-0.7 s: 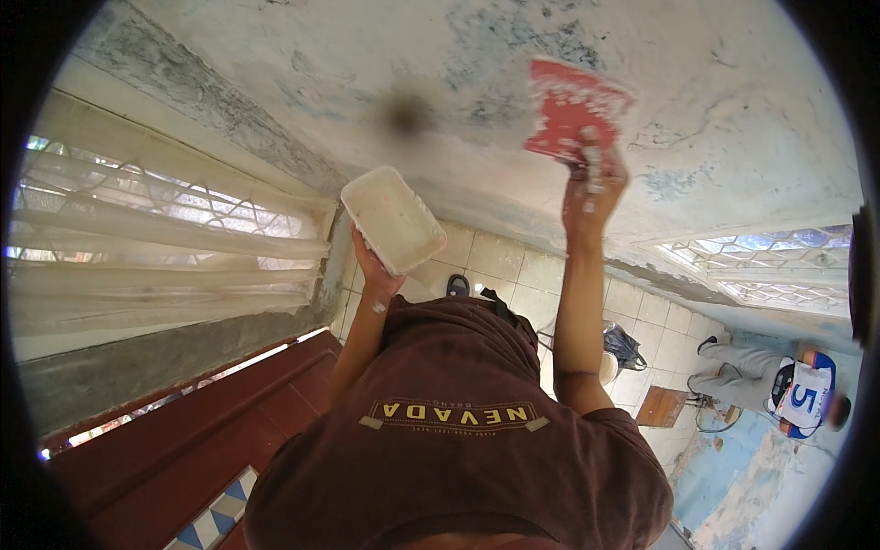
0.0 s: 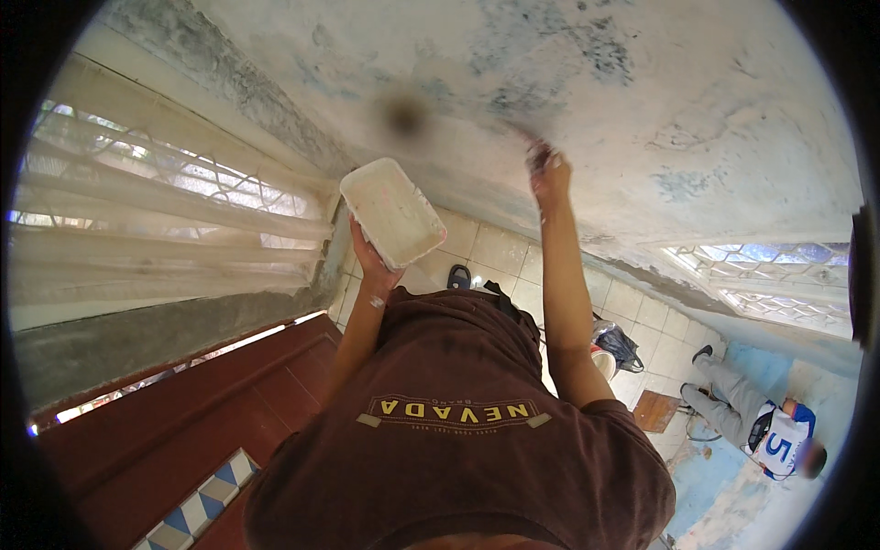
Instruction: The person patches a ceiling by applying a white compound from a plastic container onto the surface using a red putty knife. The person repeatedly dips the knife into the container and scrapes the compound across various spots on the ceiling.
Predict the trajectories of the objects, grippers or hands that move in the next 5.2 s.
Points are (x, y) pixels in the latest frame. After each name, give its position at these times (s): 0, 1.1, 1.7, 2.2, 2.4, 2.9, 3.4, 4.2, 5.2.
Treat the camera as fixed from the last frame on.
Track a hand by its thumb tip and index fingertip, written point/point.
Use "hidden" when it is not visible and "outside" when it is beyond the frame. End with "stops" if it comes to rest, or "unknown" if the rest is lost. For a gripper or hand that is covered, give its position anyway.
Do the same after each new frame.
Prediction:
red putty knife: (533, 144) (527, 118) (504, 197) (428, 158) (357, 151) (365, 157) (428, 105) (426, 133) (320, 158)
rectangular plastic container of white compound: (393, 213) (393, 194) (361, 170) (336, 152) (330, 146) (319, 163) (319, 171) (318, 169) (318, 185)
left hand: (351, 216)/(381, 194) (353, 192)/(382, 175) (320, 168)/(352, 155) (294, 137)/(339, 129) (298, 131)/(342, 126) (287, 150)/(331, 145) (282, 158)/(323, 154) (284, 157)/(321, 150) (292, 161)/(327, 158)
right hand: (551, 147)/(542, 142) (549, 117)/(539, 114) (512, 196)/(509, 195) (442, 167)/(446, 160) (372, 145)/(375, 141) (377, 158)/(384, 164) (432, 114)/(436, 113) (432, 153)/(442, 147) (345, 189)/(319, 162)

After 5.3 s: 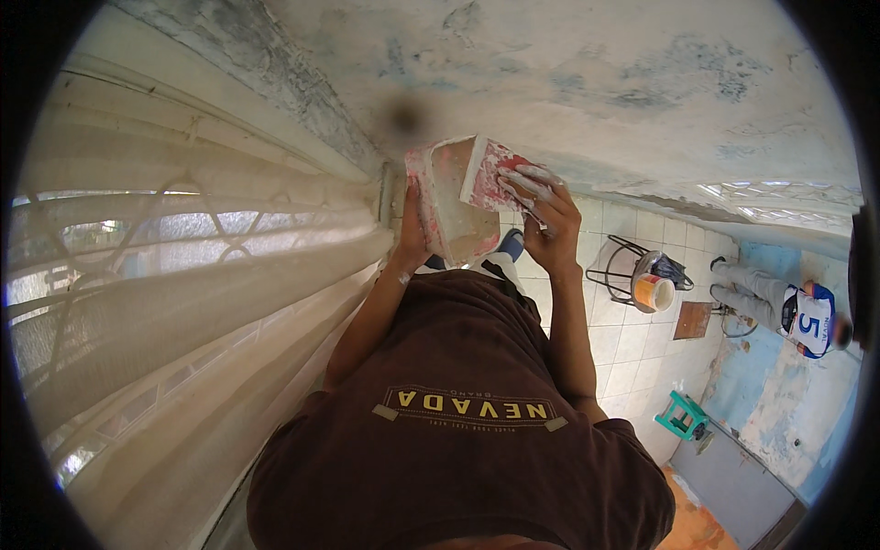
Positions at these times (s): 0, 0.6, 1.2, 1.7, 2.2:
red putty knife: (495, 176) (492, 198) (456, 200) (479, 204) (468, 204)
rectangular plastic container of white compound: (452, 202) (439, 189) (434, 192) stops
left hand: (411, 180)/(444, 167) (394, 180)/(436, 166) (392, 183)/(443, 163) (388, 194)/(428, 169) (395, 194)/(434, 171)
right hand: (533, 207)/(509, 185) (508, 202)/(511, 189) (461, 196)/(476, 179) (486, 203)/(495, 186) (482, 204)/(488, 190)

